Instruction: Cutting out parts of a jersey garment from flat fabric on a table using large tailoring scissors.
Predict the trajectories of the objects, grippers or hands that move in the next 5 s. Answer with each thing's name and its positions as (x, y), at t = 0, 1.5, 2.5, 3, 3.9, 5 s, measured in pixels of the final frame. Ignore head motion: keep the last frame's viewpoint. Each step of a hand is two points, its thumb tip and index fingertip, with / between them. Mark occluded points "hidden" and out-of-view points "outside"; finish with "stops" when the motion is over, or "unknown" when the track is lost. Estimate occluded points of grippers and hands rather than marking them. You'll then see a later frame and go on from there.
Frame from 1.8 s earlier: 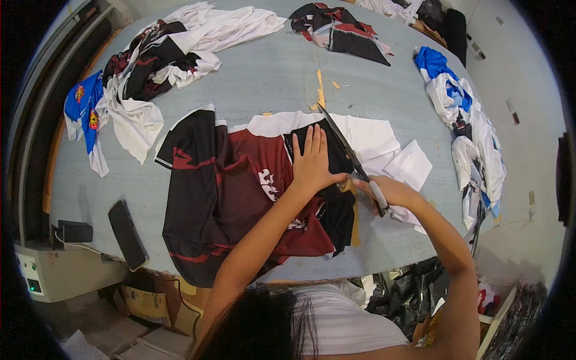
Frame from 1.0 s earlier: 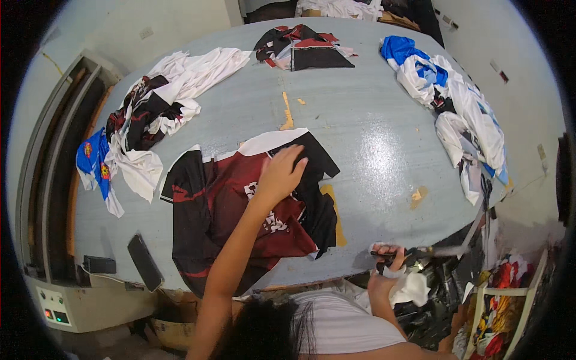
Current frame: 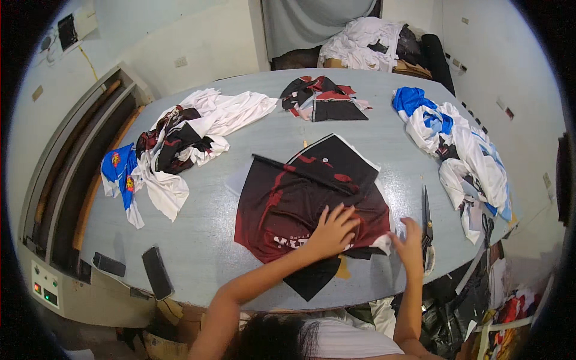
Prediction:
large tailoring scissors: (428, 232) (428, 232) (428, 232) (429, 232) (382, 293) (375, 285)
red and black jersey panel: (311, 207) (296, 225) (283, 170) (286, 179) (286, 185) (280, 188)
left hand: (353, 240)/(356, 220) (243, 231)/(245, 216) (223, 241)/(231, 239) (324, 246)/(323, 242) (349, 248)/(349, 224) (351, 251)/(346, 219)
right hand: (389, 236)/(406, 220) (371, 257)/(374, 247) (368, 217)/(362, 210) (420, 264)/(429, 251) (388, 329)/(388, 330) (379, 322)/(388, 325)

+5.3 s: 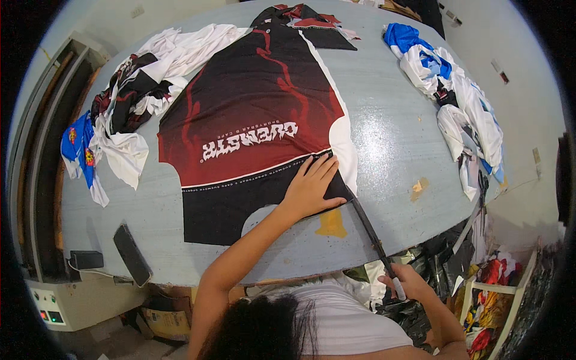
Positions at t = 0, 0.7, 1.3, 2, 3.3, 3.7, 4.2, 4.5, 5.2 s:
large tailoring scissors: (377, 245) (371, 238) (363, 229) (356, 221) (338, 210) (329, 204) (318, 203) (316, 201) (380, 226)
left hand: (344, 201)/(337, 162) (347, 201)/(327, 155) (348, 201)/(328, 155) (341, 190)/(330, 156) (328, 174)/(316, 144) stops
right hand: (379, 279)/(387, 281) (374, 269)/(383, 270) (369, 259)/(383, 265) (361, 250)/(376, 260) (344, 231)/(357, 249) (336, 220)/(346, 245) (330, 218)/(342, 245) (330, 214)/(337, 246) (380, 266)/(385, 265)

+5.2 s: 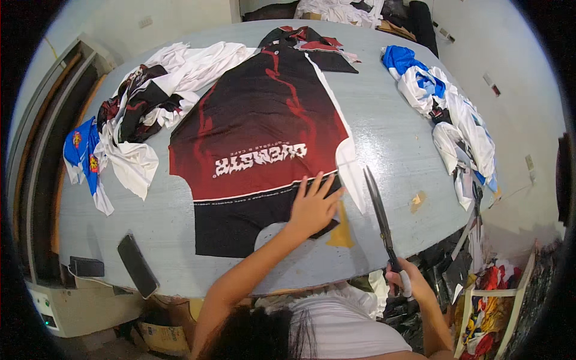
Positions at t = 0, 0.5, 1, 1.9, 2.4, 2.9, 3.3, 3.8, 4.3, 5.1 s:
large tailoring scissors: (386, 234) (363, 231) (364, 236) (360, 232) (347, 226) (349, 217) (351, 219) (348, 216) (346, 217) (344, 221)
red and black jersey panel: (259, 146) (248, 132) (244, 132) (244, 144) (241, 149) (242, 155) stops
small white fabric scrap: (350, 171) (350, 171) (350, 171) (261, 210) (261, 217) (260, 221) (259, 222) stops
left hand: (333, 201)/(340, 183) (246, 190)/(250, 177) (302, 229)/(298, 210) (273, 217)/(275, 210) (279, 234)/(281, 220) (279, 242)/(277, 221) stops
right hand: (385, 274)/(389, 273) (370, 276)/(373, 271) (371, 279)/(372, 273) (389, 258)/(390, 252) (378, 245)/(383, 238) (383, 233)/(388, 221) (385, 236)/(388, 222) (375, 231)/(380, 220) (375, 233)/(380, 219) (374, 238)/(381, 224)

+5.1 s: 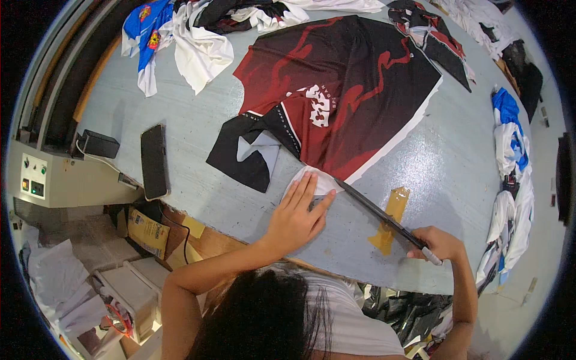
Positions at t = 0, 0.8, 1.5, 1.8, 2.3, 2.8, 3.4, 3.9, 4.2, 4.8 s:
large tailoring scissors: (391, 222) (388, 215) (389, 208) (389, 204) (387, 202) (381, 197) (383, 206) (422, 209) (446, 216) (451, 221)
red and black jersey panel: (329, 96) (329, 96) (329, 96) (329, 96) (329, 96) (329, 96) (329, 96) (329, 96) (333, 99) (314, 99)
small white fabric scrap: (315, 182) (315, 186) (316, 189) (315, 189) (315, 191) (316, 193) (307, 227) hidden hidden hidden
left hand: (321, 212)/(335, 190) (323, 217)/(336, 195) (321, 219)/(333, 199) (320, 220)/(332, 200) (318, 222)/(332, 202) (320, 223)/(333, 203) (310, 246)/(321, 238) (336, 206)/(352, 193) (388, 198)/(400, 176) (306, 49)/(292, 36)
right hand: (407, 257)/(418, 248) (407, 252)/(417, 238) (411, 241)/(419, 227) (412, 236)/(418, 221) (411, 238)/(416, 216) (406, 230)/(406, 211) (415, 238)/(421, 220) (419, 249)/(417, 249) (437, 242)/(426, 245) (440, 232)/(428, 237)

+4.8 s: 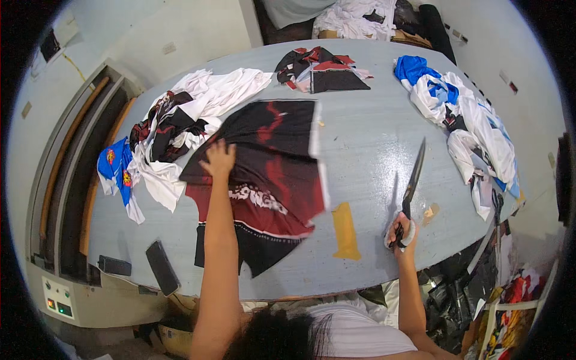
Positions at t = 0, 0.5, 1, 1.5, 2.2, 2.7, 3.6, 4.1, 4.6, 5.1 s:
large tailoring scissors: (409, 198) (408, 195) (400, 194) (390, 198) (363, 229) (366, 229) (363, 227) (363, 221) (358, 215) (357, 210)
red and black jersey panel: (263, 180) (244, 182) (251, 190) (253, 186) (253, 192) (258, 187) (259, 191) stops
left hand: (232, 147)/(219, 142) (329, 217)/(324, 193) (297, 140)/(287, 126) (326, 172)/(322, 155) (330, 189)/(320, 168) (334, 189)/(319, 164) (336, 191)/(317, 165) stops
right hand: (404, 213)/(399, 224) (402, 213)/(397, 227) (396, 213)/(393, 226) (401, 219)/(391, 231) (373, 258)/(384, 270) (376, 249)/(384, 270) (366, 252)/(383, 265) (363, 245)/(382, 260) (360, 238)/(379, 254) (358, 233)/(378, 250)

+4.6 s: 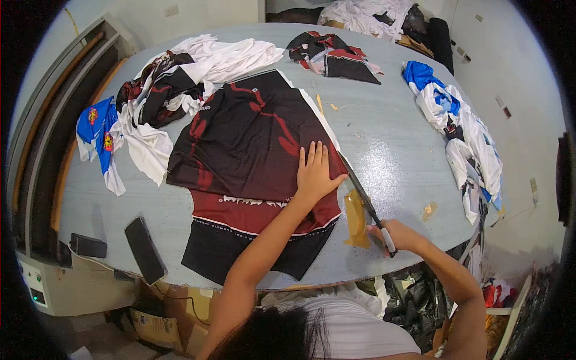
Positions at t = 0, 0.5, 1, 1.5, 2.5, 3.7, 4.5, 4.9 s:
large tailoring scissors: (366, 202) (366, 198) (360, 188) (355, 178) (346, 159) (336, 138) (355, 175) (344, 161)
right hand: (369, 225)/(382, 244) (367, 221)/(382, 239) (359, 209)/(377, 231) (352, 198)/(369, 220) (343, 178)/(362, 196) (335, 148)/(353, 168) (358, 192)/(371, 212) (338, 170)/(350, 190)

